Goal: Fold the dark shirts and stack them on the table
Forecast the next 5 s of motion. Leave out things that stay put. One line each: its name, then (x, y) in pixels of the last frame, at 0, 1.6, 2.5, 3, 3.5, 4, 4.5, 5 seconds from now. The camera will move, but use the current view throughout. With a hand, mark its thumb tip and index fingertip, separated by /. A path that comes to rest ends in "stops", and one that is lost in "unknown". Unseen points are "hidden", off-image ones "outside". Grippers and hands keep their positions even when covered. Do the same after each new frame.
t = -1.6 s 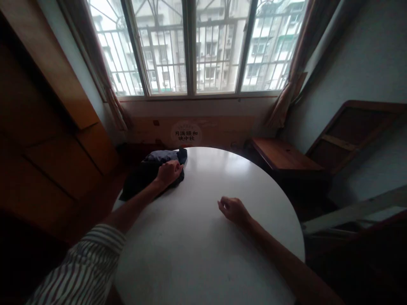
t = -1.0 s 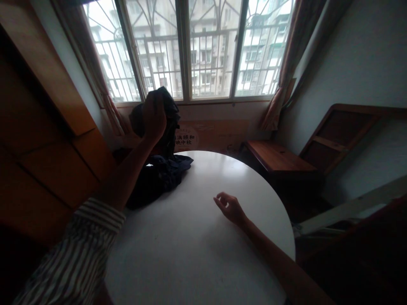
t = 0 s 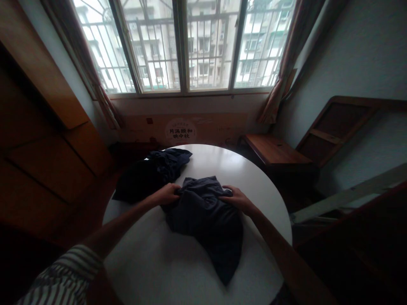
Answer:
navy polo shirt with white trim: (207, 216) (201, 218) (203, 191) (203, 195) (204, 202) stops
left hand: (184, 196)/(184, 195) (169, 178)/(166, 184) (178, 141)/(179, 134) (181, 241)/(187, 216) (154, 252)/(152, 254) (207, 173)/(203, 166) (203, 167)/(201, 161) (201, 168)/(203, 166)
right hand: (218, 196)/(219, 188) (227, 210)/(232, 214) (244, 147)/(245, 146) (243, 244)/(238, 221) (264, 279)/(259, 274) (220, 177)/(221, 171) (199, 188)/(201, 178) (200, 186)/(200, 178)

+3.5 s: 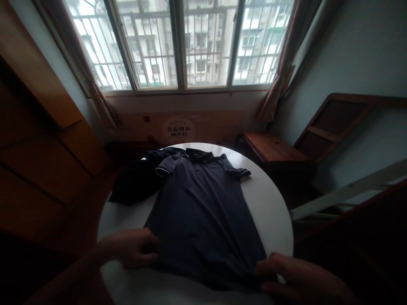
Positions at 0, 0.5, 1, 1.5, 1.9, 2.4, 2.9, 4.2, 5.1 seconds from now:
navy polo shirt with white trim: (203, 203) (204, 205) (204, 205) (204, 205) (204, 205) (199, 204) (200, 215) (199, 212) (205, 210)
left hand: (152, 255)/(151, 258) (206, 172)/(202, 165) (202, 166)/(200, 160) (200, 167)/(202, 165) (163, 282)/(174, 254) (139, 255)/(148, 256) (162, 182)/(164, 179) (155, 144)/(155, 141) (201, 164)/(196, 159)
right hand: (266, 280)/(260, 275) (220, 176)/(221, 170) (198, 188)/(200, 178) (200, 186)/(199, 178) (214, 281)/(208, 251) (271, 263)/(255, 264) (223, 200)/(219, 196) (214, 182)/(214, 175) (214, 166)/(216, 164)

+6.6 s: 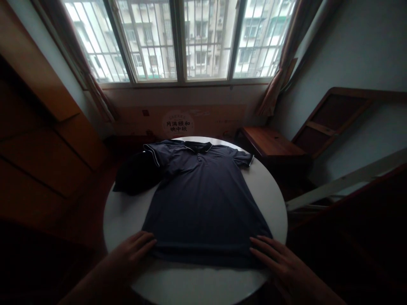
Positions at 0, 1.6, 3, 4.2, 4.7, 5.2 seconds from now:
navy polo shirt with white trim: (203, 195) (205, 201) (206, 201) (200, 203) stops
left hand: (144, 257)/(161, 244) (203, 188)/(203, 179) (204, 189)/(204, 180) (176, 147)/(180, 139) (178, 150)/(173, 148) unknown
right hand: (275, 271)/(247, 250) (240, 153)/(244, 149) (227, 149)/(228, 148) (204, 190)/(201, 184) stops

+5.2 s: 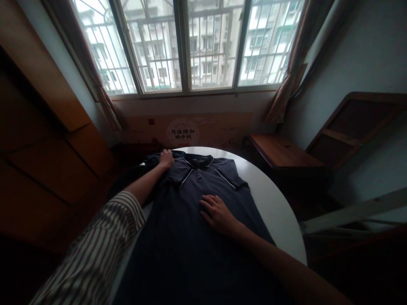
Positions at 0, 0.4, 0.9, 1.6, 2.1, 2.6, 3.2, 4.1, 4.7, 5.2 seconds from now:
navy polo shirt with white trim: (200, 222) (201, 221) (199, 225) (200, 222) (197, 227) (198, 234) (196, 236) (202, 221) (216, 232) (234, 247)
right hand: (202, 214)/(198, 203) (199, 219)/(194, 203) (204, 221)/(200, 207) outside outside outside (219, 291)/(211, 296) outside/(119, 301) (191, 303)/outside outside

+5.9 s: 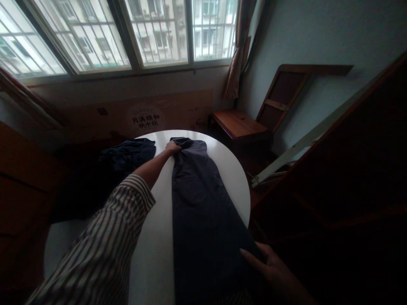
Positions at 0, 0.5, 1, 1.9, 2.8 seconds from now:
navy polo shirt with white trim: (205, 208) (199, 196) (197, 191) (193, 195) (193, 195)
left hand: (181, 149)/(177, 145) (179, 142)/(172, 135) (182, 254)/(181, 251) (183, 153)/(184, 146) (177, 154)/(180, 152)
right hand: (244, 249)/(239, 244) (232, 218)/(235, 202) (232, 220)/(230, 209) (184, 151)/(186, 146) (194, 194)/(187, 179)

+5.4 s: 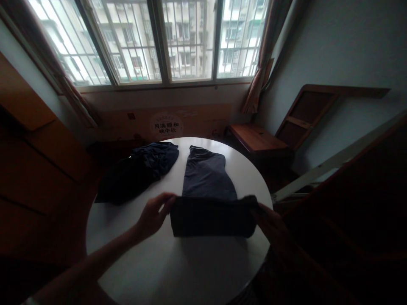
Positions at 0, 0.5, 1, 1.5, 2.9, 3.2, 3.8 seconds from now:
navy polo shirt with white trim: (210, 193) (207, 170) (206, 170) (207, 171) hidden (201, 192) (201, 192)
left hand: (173, 200)/(176, 201) (189, 143)/(189, 145) (195, 189)/(197, 182) (186, 193)/(191, 193) unknown
right hand: (251, 212)/(245, 210) (221, 145)/(220, 148) (221, 196)/(214, 184) (231, 194)/(221, 192) unknown

